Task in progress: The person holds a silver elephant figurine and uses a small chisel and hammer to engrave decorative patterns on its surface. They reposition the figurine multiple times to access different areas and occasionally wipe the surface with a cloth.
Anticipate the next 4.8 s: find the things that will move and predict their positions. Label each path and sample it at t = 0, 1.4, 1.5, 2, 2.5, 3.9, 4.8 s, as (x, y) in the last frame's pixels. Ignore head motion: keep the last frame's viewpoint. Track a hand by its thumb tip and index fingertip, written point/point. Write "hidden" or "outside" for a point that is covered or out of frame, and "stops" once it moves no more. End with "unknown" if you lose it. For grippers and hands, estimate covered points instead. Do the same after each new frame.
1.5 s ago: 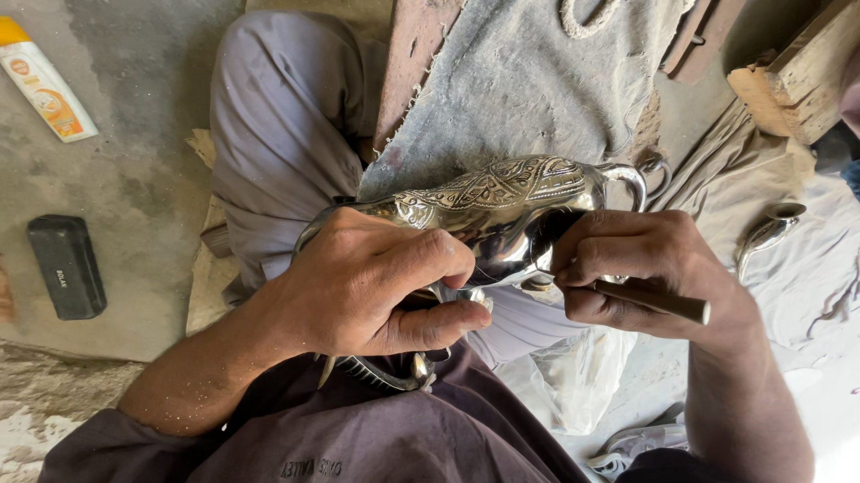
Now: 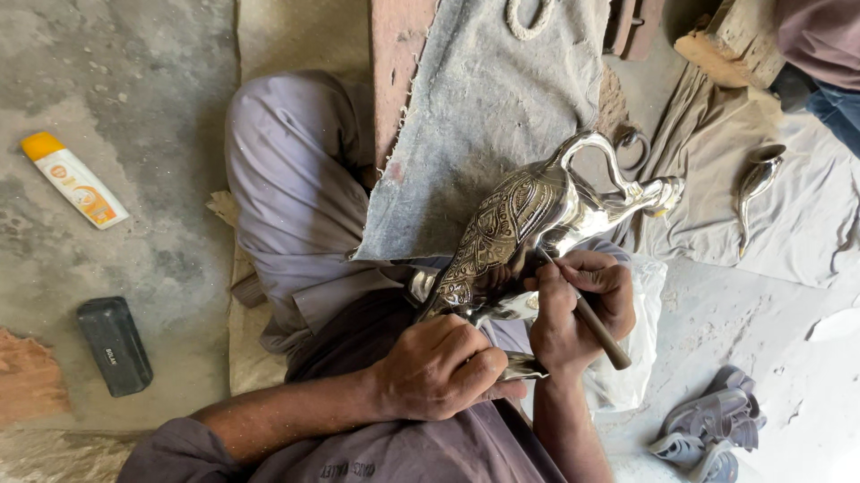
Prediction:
small engraving chisel: (585, 310) (584, 328) (585, 328) (591, 334) (565, 329) (575, 333) (554, 338)
left hand: (521, 396)/(488, 363) (533, 416)/(503, 374) (534, 411)/(503, 374) (491, 381)/(493, 356) (510, 394)/(504, 364) (512, 379)/(520, 366) (505, 382)/(507, 360)
right hand: (558, 267)/(573, 282) (532, 295)/(556, 296) (535, 296)/(556, 298) (561, 296)/(575, 301) (533, 278)/(553, 293) (531, 305)/(541, 309) (517, 294)/(537, 308)

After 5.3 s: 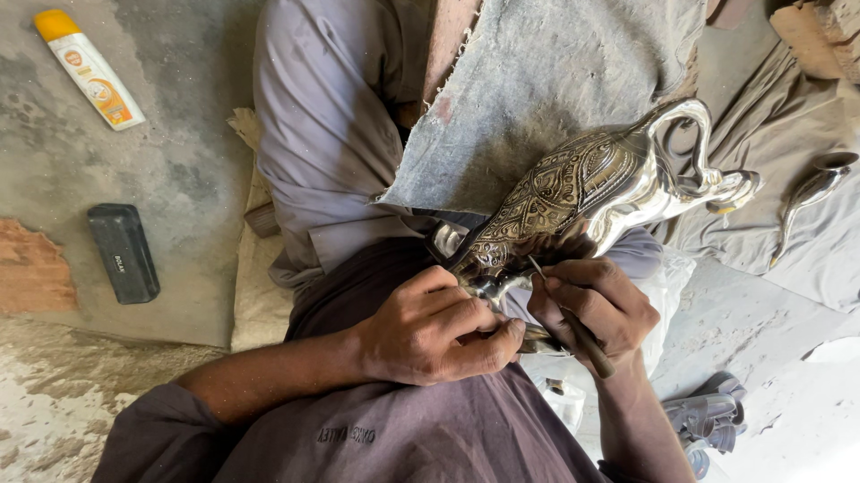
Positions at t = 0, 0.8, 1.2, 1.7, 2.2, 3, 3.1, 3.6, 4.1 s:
silver elephant figurine: (548, 223) (550, 221) (540, 202) (531, 172) (503, 179) (515, 201) (517, 199) stops
small engraving chisel: (572, 319) (573, 325) (702, 288) (618, 300) (633, 258) (635, 240) (634, 252) (627, 281) (629, 283)
left hand: (518, 354)/(523, 334) (516, 357)/(519, 333) (493, 319)/(488, 279) (476, 167)/(485, 104) (430, 136)/(478, 116) (479, 198)/(457, 152) (483, 210)/(459, 158) (501, 246)/(470, 188) (501, 249)/(473, 196)
right hand: (534, 278)/(552, 287) (529, 304)/(543, 304) (685, 247)/(694, 260) (603, 270)/(611, 271) (623, 219)/(626, 222) (598, 209)/(608, 210) (593, 219)/(603, 222) (586, 229)/(607, 245) (578, 240)/(603, 253)

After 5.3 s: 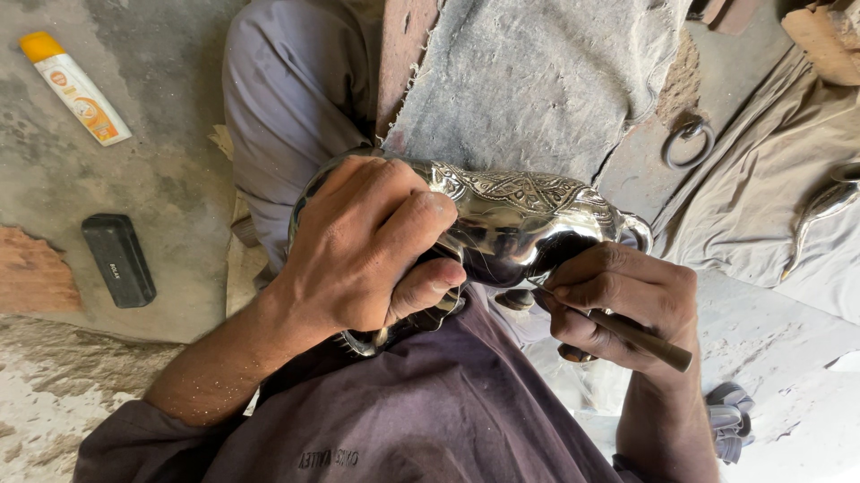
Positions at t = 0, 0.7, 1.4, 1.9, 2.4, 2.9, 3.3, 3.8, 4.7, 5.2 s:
silver elephant figurine: (477, 228) (479, 231) (481, 167) (481, 187) (478, 206) (484, 217) (486, 214) (489, 219) stops
small engraving chisel: (611, 323) (690, 268) (579, 266) (608, 227) (643, 187) (645, 193) (647, 198) (650, 204) (646, 209) (624, 235)
left hand: (455, 286)/(441, 219) (454, 196)/(448, 204) (727, 138)/(597, 122) (686, 185)/(668, 152) (728, 221)/(697, 172) (709, 216)/(710, 175) (701, 219)/(709, 174) (707, 226)/(706, 180) (692, 220)/(703, 180) (677, 215)/(736, 178)
right hand: (542, 296)/(568, 300) (640, 196)/(642, 208) (566, 235)/(576, 232) (571, 212)/(576, 202) (561, 184)/(588, 130) (556, 182)/(586, 152) (560, 182)/(592, 141) (553, 203)/(583, 152) (558, 198)/(585, 153) (563, 217)/(571, 192)

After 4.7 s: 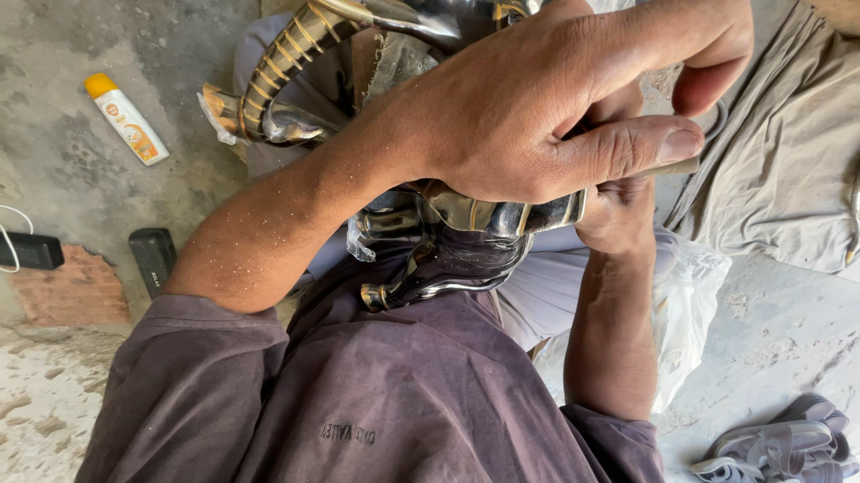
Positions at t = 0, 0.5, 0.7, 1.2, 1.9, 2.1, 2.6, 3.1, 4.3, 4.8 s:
silver elephant figurine: (464, 174) (464, 175) (465, 175) (463, 175) (465, 179) (465, 179) (462, 177) (458, 168) (482, 179) (484, 177)
small engraving chisel: (645, 172) (624, 199) (622, 210) (616, 236) (609, 248) (606, 259) (575, 289) (593, 224) (591, 284) (560, 312)
left hand: (657, 138)/(666, 102) (643, 139)/(695, 89) (652, 137)/(685, 94) (626, 131)/(667, 98) (647, 133)/(661, 109) (648, 133)/(669, 106) (641, 125)/(662, 109) (612, 126)/(657, 98) (688, 139)/(728, 119) (694, 148)/(758, 107)
right hand: (553, 172)/(576, 125) (557, 188)/(566, 165) (555, 192)/(564, 194) (554, 209)/(567, 223) (546, 224)/(563, 238) (547, 231)/(566, 242) (532, 253)/(548, 264) (529, 180)/(543, 195) (552, 219)/(561, 244) (525, 246)/(542, 263)

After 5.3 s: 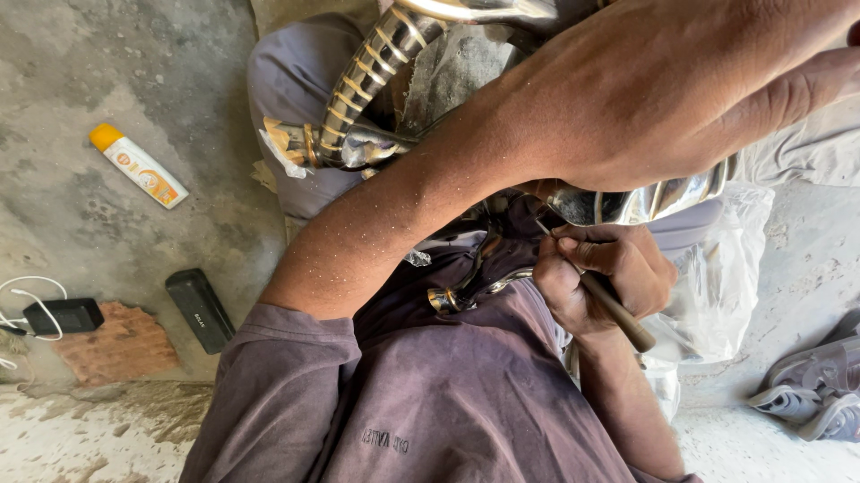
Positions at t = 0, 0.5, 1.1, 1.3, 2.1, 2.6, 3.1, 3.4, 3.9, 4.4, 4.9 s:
silver elephant figurine: (544, 161) (543, 163) (519, 133) (526, 126) (529, 118) (532, 120) (530, 120) (527, 125) (506, 127) (510, 124) (502, 120)
small engraving chisel: (597, 288) (594, 299) (614, 236) (603, 240) (595, 265) (574, 295) (562, 300) (615, 247) (592, 251) (585, 263) (579, 282)
left hand: (785, 95)/outside (789, 91)/outside (692, 93)/(729, 32) (677, 99)/(711, 24) (674, 104)/(714, 22) (668, 109)/(711, 35) (671, 101)/(713, 20) (707, 43)/outside (662, 24)/outside (671, 32)/(613, 11) (680, 43)/(633, 12)
right hand: (552, 235)/(574, 247) (545, 252)/(559, 263) (568, 205)/(583, 208) (558, 200)/(569, 207) (537, 230)/(558, 234) (526, 241)/(549, 257) (519, 247)/(540, 260) (575, 206)/(588, 212) (559, 196)/(569, 211) (559, 219)/(563, 225) (548, 222)/(560, 233)

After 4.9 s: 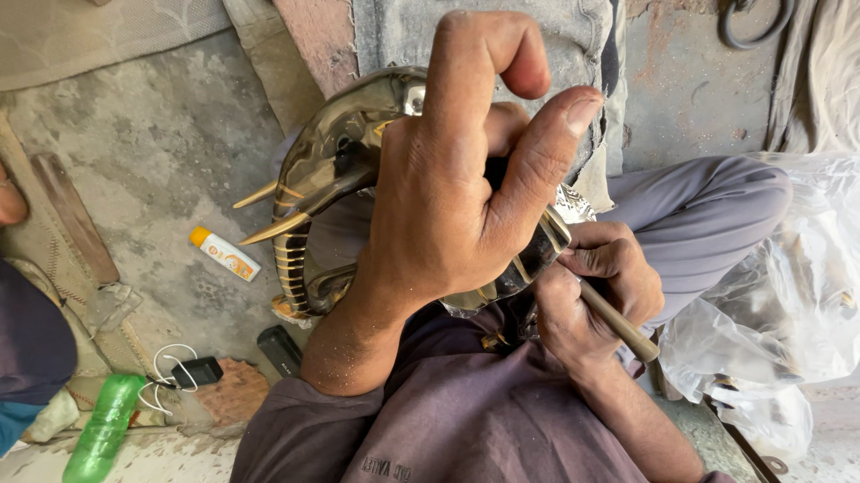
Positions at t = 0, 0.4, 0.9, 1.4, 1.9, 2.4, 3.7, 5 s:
small engraving chisel: (603, 309) (601, 311) (609, 305) (600, 312) (603, 321) (615, 312) (662, 261) (670, 234)
left hand: (577, 103)/(527, 86) (564, 110)/(531, 77) (554, 99)/(525, 47) (552, 99)/(522, 53) (564, 115)/(543, 44) (568, 116)/(550, 43) (562, 124)/(541, 63) (560, 140)/(544, 36)
right hand: (562, 250)/(575, 261) (544, 254)/(565, 263) (566, 246)/(584, 261) (551, 252)/(573, 262) (545, 274)/(566, 271) (554, 270)/(571, 267) (580, 257)/(608, 251) (588, 216)/(613, 227)

